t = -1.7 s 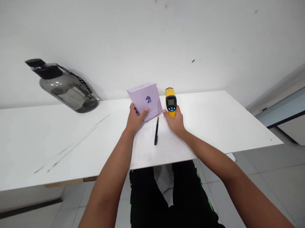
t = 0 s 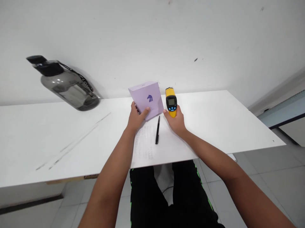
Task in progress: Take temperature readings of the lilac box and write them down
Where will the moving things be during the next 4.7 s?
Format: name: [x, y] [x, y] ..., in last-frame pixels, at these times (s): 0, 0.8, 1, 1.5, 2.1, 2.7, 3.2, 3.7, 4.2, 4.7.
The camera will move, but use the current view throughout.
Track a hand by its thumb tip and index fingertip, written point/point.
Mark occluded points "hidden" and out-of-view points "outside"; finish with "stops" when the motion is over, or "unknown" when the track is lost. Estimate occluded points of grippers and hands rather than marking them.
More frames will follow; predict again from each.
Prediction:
yellow infrared thermometer: [172, 102] [173, 101] [174, 102] [172, 105] [176, 111] stops
black pen: [158, 130] [158, 130] [158, 130] [158, 130] [158, 130] [150, 138] [170, 118] [168, 127] [166, 126] [165, 126]
right hand: [163, 109]/[169, 107] [169, 103]/[175, 100] [169, 107]/[176, 102] [169, 111]/[175, 106] [165, 123]/[156, 123] [151, 135]/[159, 135] [159, 116]/[155, 126] [152, 134]/[151, 133] [150, 130]/[157, 135] [151, 131]/[158, 136]

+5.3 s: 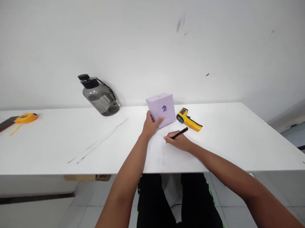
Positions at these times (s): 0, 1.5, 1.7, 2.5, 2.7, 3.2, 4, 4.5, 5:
yellow infrared thermometer: [188, 120] [188, 120] [188, 120] [188, 120] [188, 120] [188, 120] [182, 116] [173, 119] [173, 118]
black pen: [177, 135] [178, 134] [178, 134] [178, 142] [176, 142] [171, 143] stops
right hand: [164, 137]/[171, 143] [164, 136]/[172, 141] [163, 137]/[171, 142] [173, 133]/[168, 132] [175, 133]/[169, 133] [179, 125]/[173, 122] [173, 126]/[177, 125] [169, 131]/[172, 127] [169, 130]/[172, 127]

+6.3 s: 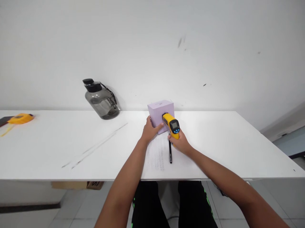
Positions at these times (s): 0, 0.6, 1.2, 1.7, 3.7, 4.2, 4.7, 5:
yellow infrared thermometer: [172, 125] [183, 121] [183, 120] [182, 120] [180, 120] [180, 121] [180, 121] [187, 120]
right hand: [168, 136]/[171, 131] [172, 128]/[181, 125] [173, 125]/[179, 125] [173, 125]/[179, 125] [171, 126]/[176, 125] [171, 126]/[176, 125] [172, 128]/[177, 123] [182, 127]/[186, 125]

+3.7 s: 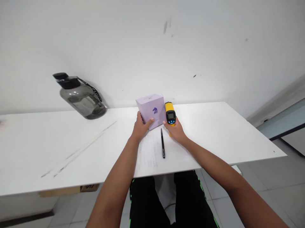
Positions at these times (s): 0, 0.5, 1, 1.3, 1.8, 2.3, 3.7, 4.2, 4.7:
yellow infrared thermometer: [170, 115] [170, 115] [171, 116] [178, 114] [178, 118] [182, 122] stops
black pen: [163, 143] [163, 143] [163, 143] [163, 143] [163, 143] [163, 143] [170, 138] stops
right hand: [162, 121]/[167, 120] [162, 121]/[167, 120] [163, 123]/[169, 118] [174, 121]/[178, 118] [175, 125]/[180, 120] [165, 134]/[159, 133] [160, 146]/[160, 145] stops

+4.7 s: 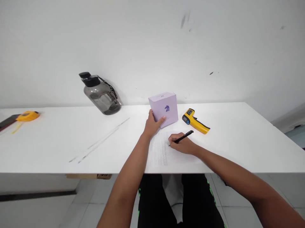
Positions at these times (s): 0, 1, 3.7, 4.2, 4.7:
yellow infrared thermometer: [194, 122] [194, 122] [194, 122] [193, 120] [197, 101]
black pen: [182, 137] [182, 138] [180, 145] stops

